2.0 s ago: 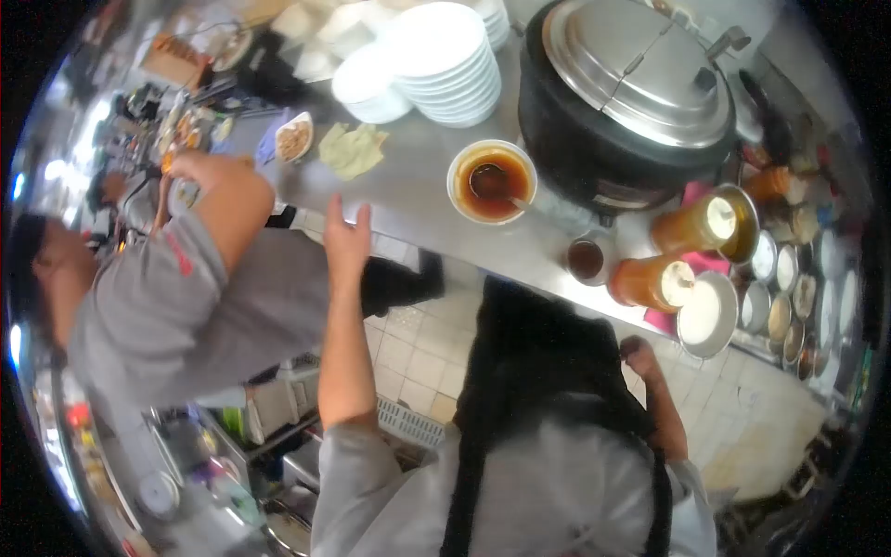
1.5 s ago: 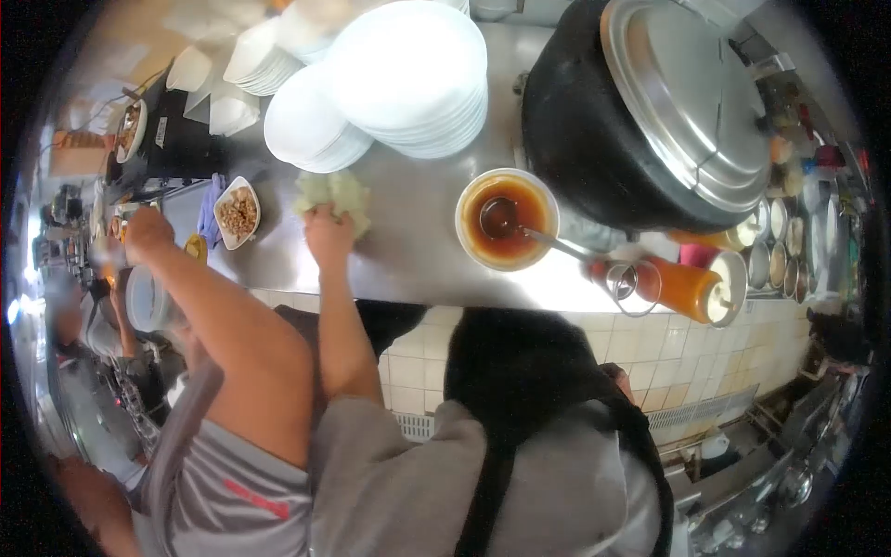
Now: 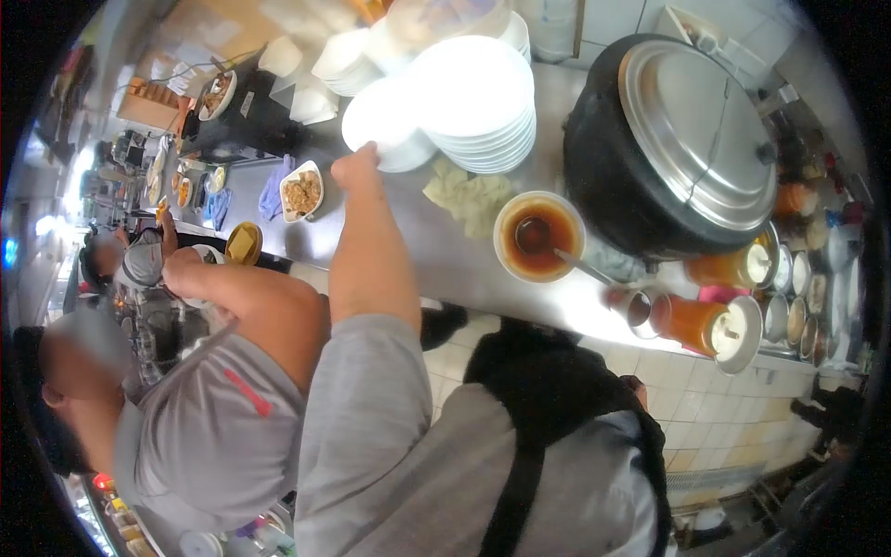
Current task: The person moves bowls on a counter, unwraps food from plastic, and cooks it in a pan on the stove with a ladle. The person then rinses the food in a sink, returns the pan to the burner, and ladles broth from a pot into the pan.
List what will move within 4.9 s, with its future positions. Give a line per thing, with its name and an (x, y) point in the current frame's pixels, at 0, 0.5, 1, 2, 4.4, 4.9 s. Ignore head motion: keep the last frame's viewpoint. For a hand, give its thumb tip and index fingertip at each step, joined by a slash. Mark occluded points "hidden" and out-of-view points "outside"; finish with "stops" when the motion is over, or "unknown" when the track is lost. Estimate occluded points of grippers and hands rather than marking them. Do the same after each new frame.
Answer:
small white plate: (381, 117) (372, 99) (363, 162) (404, 239) stops
left hand: (372, 143)/(369, 154) (371, 115)/(366, 119) (362, 201)/(339, 185) (406, 275)/(390, 273) (295, 105)/(291, 99) (301, 123)/(298, 119)

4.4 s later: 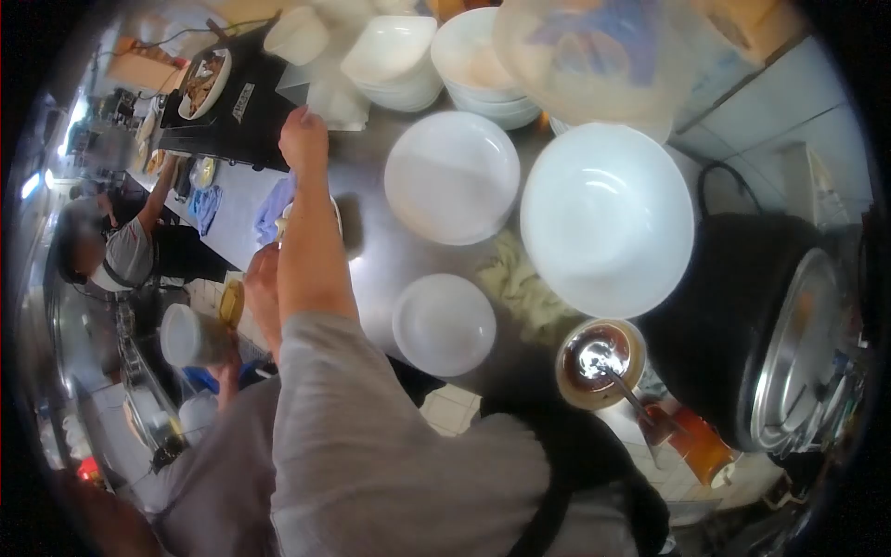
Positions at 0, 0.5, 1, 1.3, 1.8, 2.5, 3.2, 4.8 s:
white paper napkin: (329, 100) (332, 141) (440, 338) (447, 355) (461, 439) hidden hidden hidden
white bowl: (607, 219) (607, 219) (607, 219) (607, 219) (607, 219) (606, 196) (469, 325) (431, 284)
left hand: (312, 118)/(305, 106) (325, 171)/(318, 159) (448, 361)/(449, 351) (458, 380)/(459, 368) (553, 392)/(530, 375) (675, 323)/(651, 290) (543, 472)/(540, 449) (487, 455)/(494, 441)

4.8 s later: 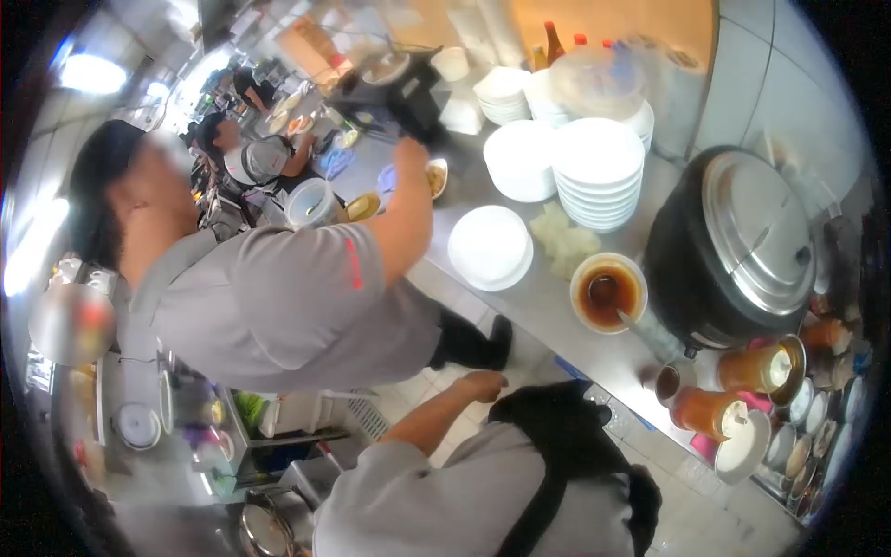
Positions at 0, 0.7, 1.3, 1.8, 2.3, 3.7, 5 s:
left hand: (495, 391)/(505, 384) (534, 381)/(537, 387) (603, 427)/(607, 429) (575, 497)/(574, 497) (681, 523)/(680, 522) outside outside
right hand: (631, 469)/(629, 469) (551, 517)/(550, 516) (499, 538)/(500, 535) outside outside outside outside

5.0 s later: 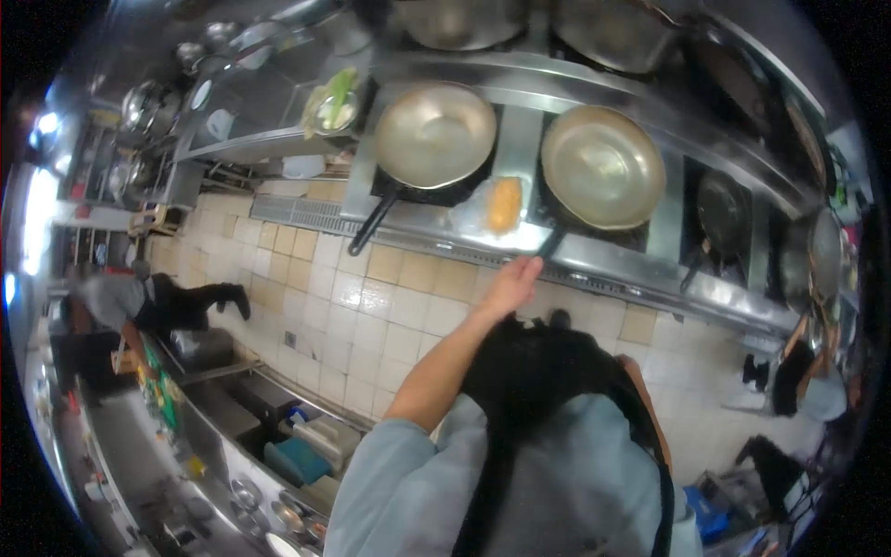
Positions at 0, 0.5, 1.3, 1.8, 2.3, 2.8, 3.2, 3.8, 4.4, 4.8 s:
left hand: (538, 258)/(538, 267) (485, 284)/(488, 286) (446, 407)/(430, 396) (450, 412)/(433, 401) (451, 407)/(427, 398) (454, 416)/(429, 406) (458, 416)/(436, 406) (459, 406)/(449, 397) (455, 395)/(450, 385) (463, 396)/(462, 386)
right hand: (612, 361)/(613, 363) (609, 351)/(610, 354) (591, 331)/(593, 331) (593, 333)/(596, 333) (592, 334)/(597, 334) (589, 328)/(593, 328) (589, 327)/(593, 327) (596, 337)/(598, 338) (606, 352)/(608, 353) (613, 355)/(614, 356)

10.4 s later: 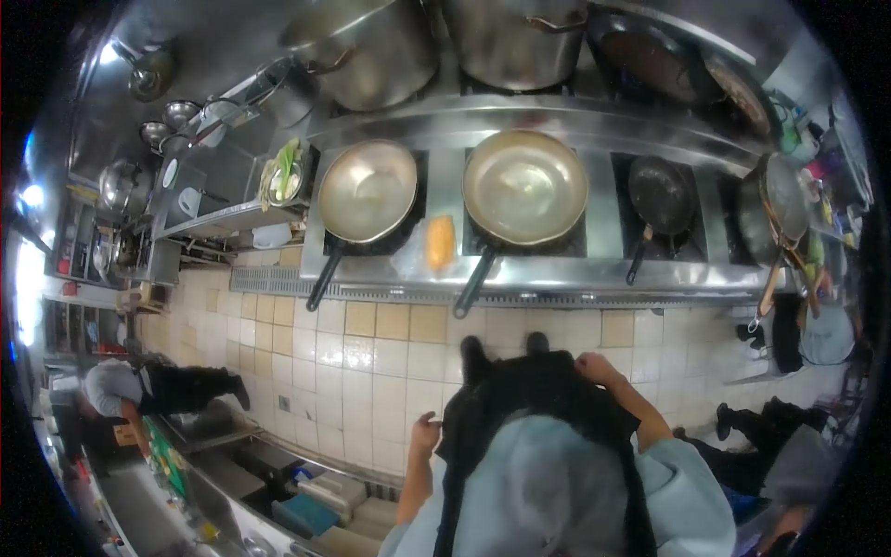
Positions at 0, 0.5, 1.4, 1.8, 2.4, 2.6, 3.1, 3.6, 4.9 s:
left hand: (437, 423)/(434, 413) (441, 424)/(438, 415) (437, 418)/(434, 409) (439, 419)/(438, 409) (441, 417)/(440, 409) (430, 371)/(432, 367) (494, 299)/(474, 296) (490, 304)/(474, 301) (392, 420)/(389, 419)
right hand: (576, 364)/(579, 365) (578, 364)/(581, 364) (579, 364)/(581, 365) (580, 363)/(581, 363) (579, 362)/(582, 363) (578, 364)/(582, 364) (585, 370)/(588, 370) (585, 374)/(588, 374) (558, 377)/(562, 377)

